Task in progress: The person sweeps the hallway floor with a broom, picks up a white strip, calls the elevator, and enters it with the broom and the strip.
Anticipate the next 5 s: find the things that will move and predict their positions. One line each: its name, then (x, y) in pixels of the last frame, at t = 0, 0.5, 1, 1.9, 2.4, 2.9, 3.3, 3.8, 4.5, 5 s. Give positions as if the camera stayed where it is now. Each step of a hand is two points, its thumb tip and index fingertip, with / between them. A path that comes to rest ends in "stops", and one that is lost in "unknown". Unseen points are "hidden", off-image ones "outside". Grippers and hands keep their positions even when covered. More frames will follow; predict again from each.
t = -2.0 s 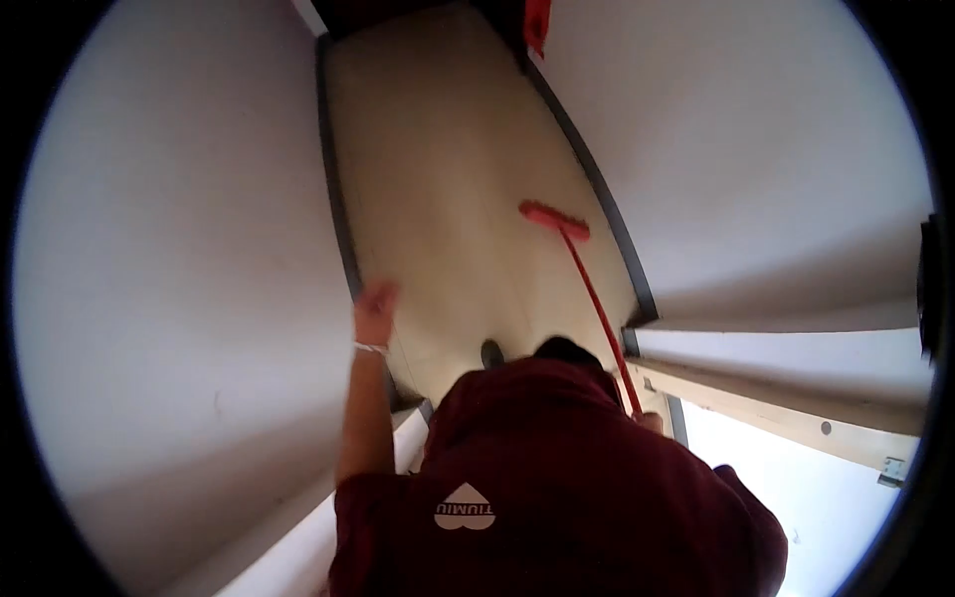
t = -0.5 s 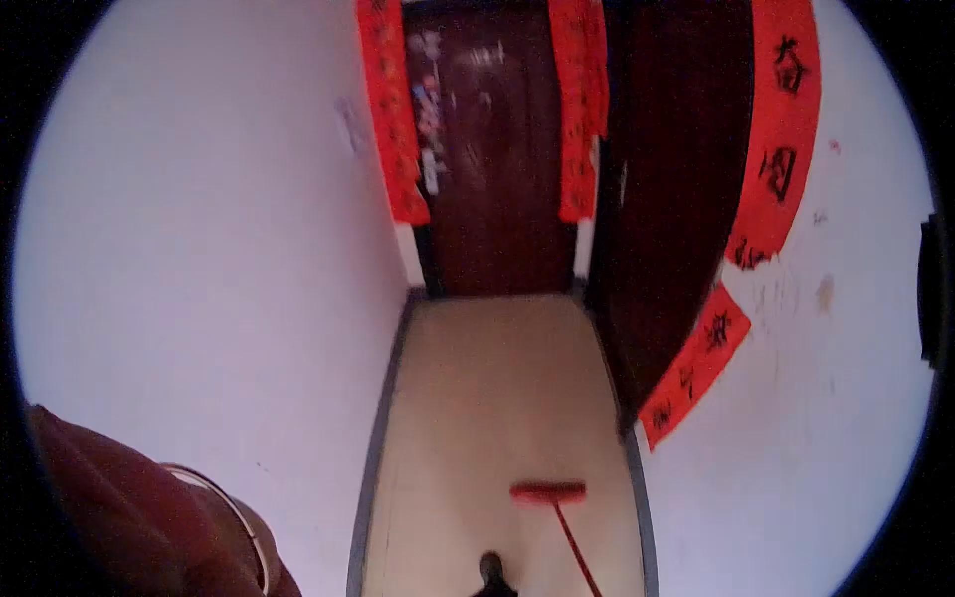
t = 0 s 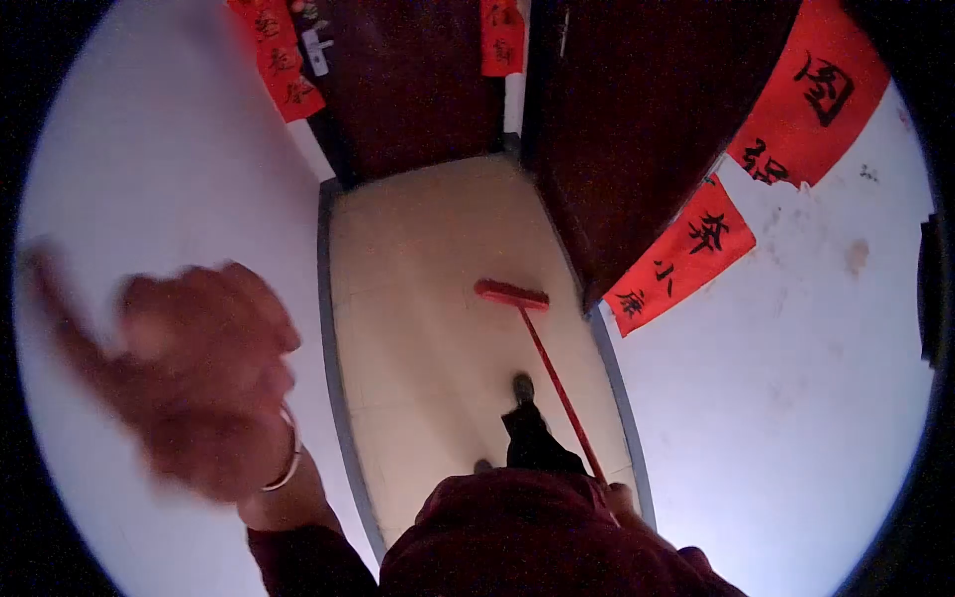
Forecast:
red broom: (552, 373) (524, 200) (491, 166) (489, 299) (424, 192) (474, 413) (461, 268) (364, 135) (320, 147) (303, 229)
left hand: (179, 308)/(147, 196) (375, 448)/(371, 445) (335, 441)/(334, 443) (329, 343)/(329, 343) (266, 309)/(267, 309) (258, 318)/(257, 324) (349, 281)/(351, 281) (398, 161)/(393, 154) (332, 163)/(330, 166) (339, 247)/(337, 254)
right hand: (599, 483)/(600, 492) (554, 273)/(559, 279) (515, 216)/(515, 223) (532, 434)/(537, 430) (450, 243)/(452, 244) (483, 537)/(485, 539) (473, 390)/(482, 380) (375, 143)/(375, 137) (311, 152)/(303, 146) (294, 179)/(292, 177)

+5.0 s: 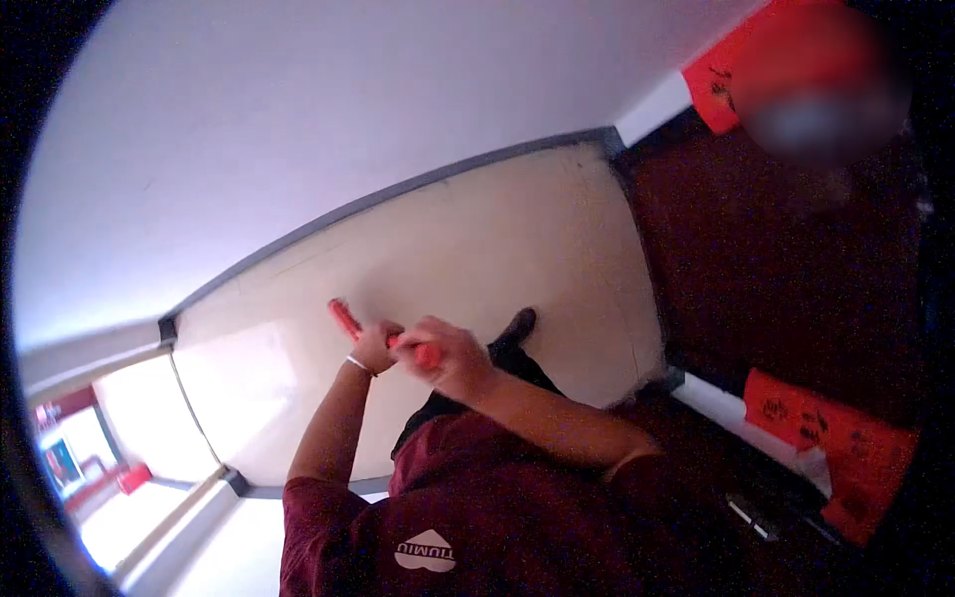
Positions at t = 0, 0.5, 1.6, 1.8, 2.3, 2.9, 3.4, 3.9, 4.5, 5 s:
red broom: (373, 334) (379, 253) (368, 317) (442, 283) (306, 422) (477, 351) (360, 475) (509, 407) (403, 459) (363, 441)
left hand: (406, 341)/(401, 334) (451, 243)/(447, 235) (460, 266)/(451, 250) (412, 329)/(411, 323) (443, 469)/(445, 468) (538, 502)/(541, 501) (461, 496)/(460, 492) (594, 492)/(595, 491) (520, 527)/(519, 525) outside
right hand: (397, 353)/(404, 340) (352, 268)/(356, 264) (518, 217)/(520, 207) (569, 183)/(576, 167) (366, 397)/(381, 388) (599, 292)/(607, 270) (432, 441)/(435, 434) (619, 344)/(611, 332) (476, 412)/(466, 404) (421, 386)/(405, 372)

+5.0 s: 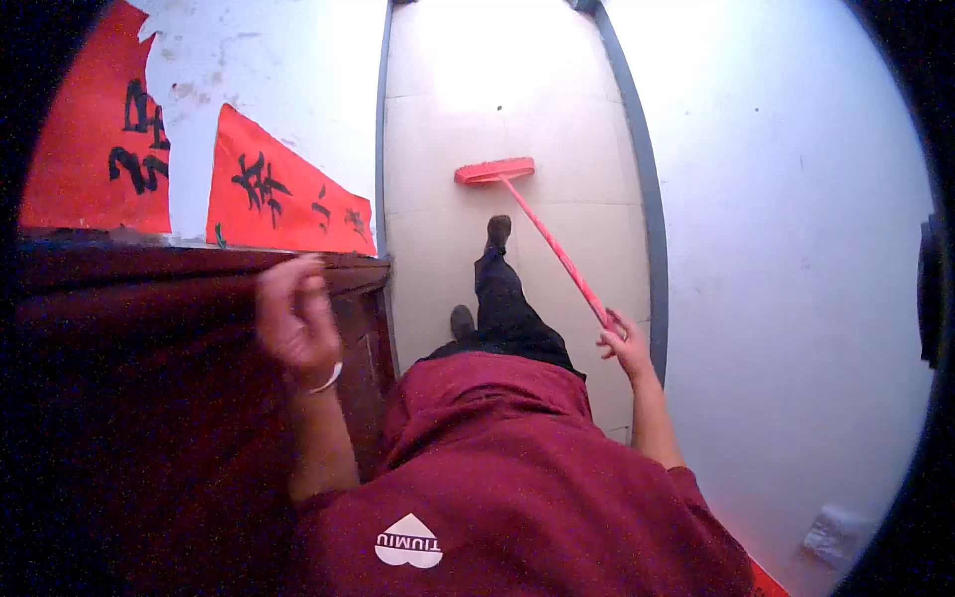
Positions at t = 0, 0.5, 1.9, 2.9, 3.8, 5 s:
red broom: (543, 231) (557, 201) (520, 290) (498, 314) (438, 245) (542, 73)
left hand: (315, 289)/(314, 272) (62, 310)/(60, 288) (112, 255)/(108, 252) (297, 243)/(298, 240) (324, 325)/(323, 325) (444, 145)/(440, 151)
right hand: (605, 330)/(608, 311) (620, 293)/(617, 285) (542, 413)/(540, 423) (532, 451)/(542, 463) (501, 336)/(508, 333) (585, 139)/(588, 155)

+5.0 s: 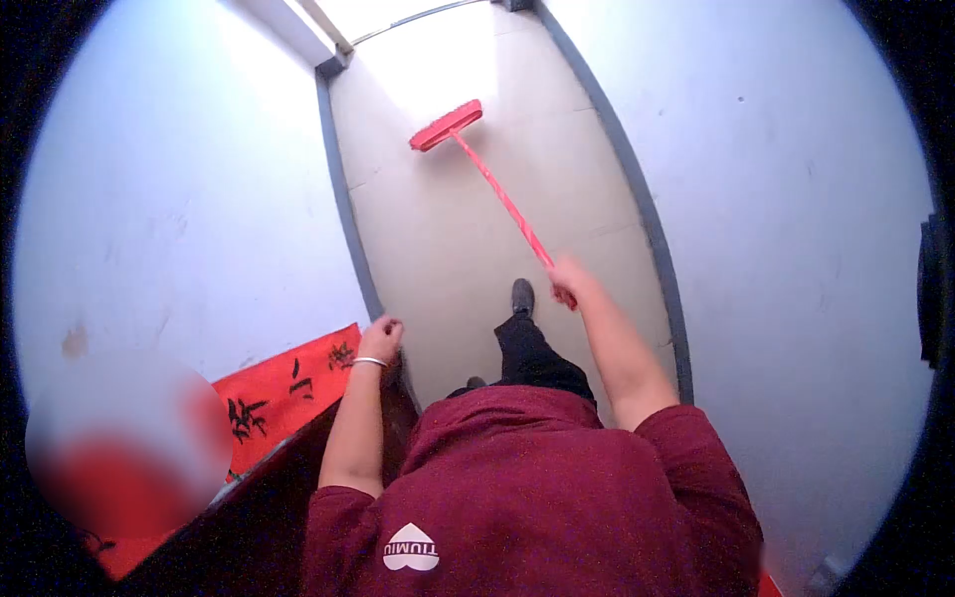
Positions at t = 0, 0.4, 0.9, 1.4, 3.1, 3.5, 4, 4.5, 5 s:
red broom: (495, 188) (600, 300) (561, 140) (459, 11) outside outside outside outside outside
left hand: (399, 328)/(397, 327) (393, 339)/(387, 340) (413, 206)/(411, 209) (484, 67)/(487, 48) outside outside outside outside outside
right hand: (550, 272)/(554, 293) (642, 441)/(638, 457) (597, 233)/(597, 260) (567, 38)/(576, 49) outside outside outside outside outside

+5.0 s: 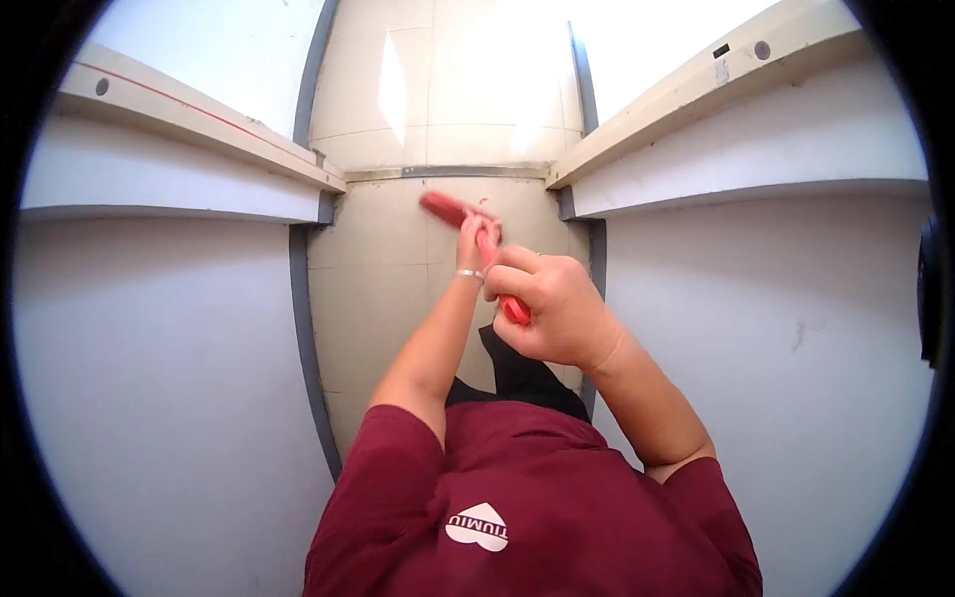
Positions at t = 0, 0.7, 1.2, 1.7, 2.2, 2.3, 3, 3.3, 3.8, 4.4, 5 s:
red broom: (480, 234) (607, 258) (574, 150) (626, 214) (529, 92) (504, 69) outside outside outside outside outside
left hand: (493, 224)/(487, 232) (603, 279)/(591, 272) (583, 209)/(572, 201) (622, 268)/(620, 260) (546, 155)/(542, 147) (528, 132)/(524, 123) (513, 16)/(505, 12) outside outside outside outside
right hand: (513, 310)/(507, 301) (694, 343)/(700, 330) (680, 306)/(682, 298) (729, 289)/(731, 280) (631, 141)/(632, 135) (606, 67)/(610, 74) outside outside outside outside outside

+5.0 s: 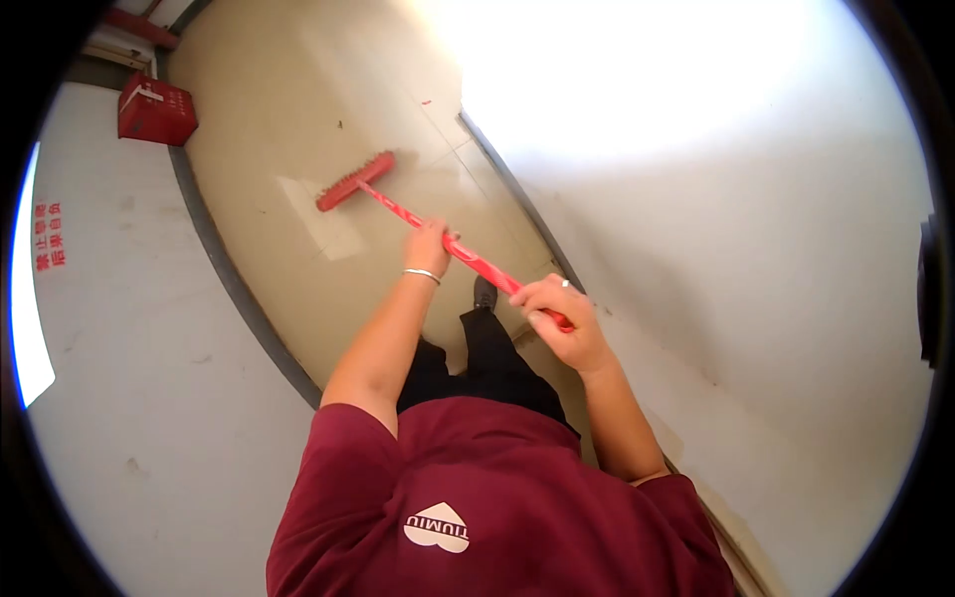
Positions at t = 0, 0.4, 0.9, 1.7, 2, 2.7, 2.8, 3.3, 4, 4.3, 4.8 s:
red broom: (422, 227) (508, 222) (357, 111) (349, 159) (302, 83) (340, 38) (321, 6) (359, 50) (246, 246) (255, 364) (204, 322)
left hand: (459, 234)/(448, 236) (556, 233)/(545, 233) (414, 138)/(406, 138) (293, 263)/(293, 261) (268, 260)/(271, 259) (271, 301)/(273, 303) (257, 240)/(261, 239) (312, 291)/(315, 295) (296, 208)/(281, 183) (297, 328)/(296, 329) (241, 282)/(240, 282)
right hand: (541, 312)/(538, 311) (639, 258)/(634, 254) (426, 172)/(419, 165) (422, 248)/(436, 266) (359, 144)/(366, 169) (382, 79)/(393, 102) (368, 42)/(379, 61) (432, 92)/(445, 111) (312, 110)/(331, 101) (210, 274)/(211, 281) (143, 254)/(152, 255)

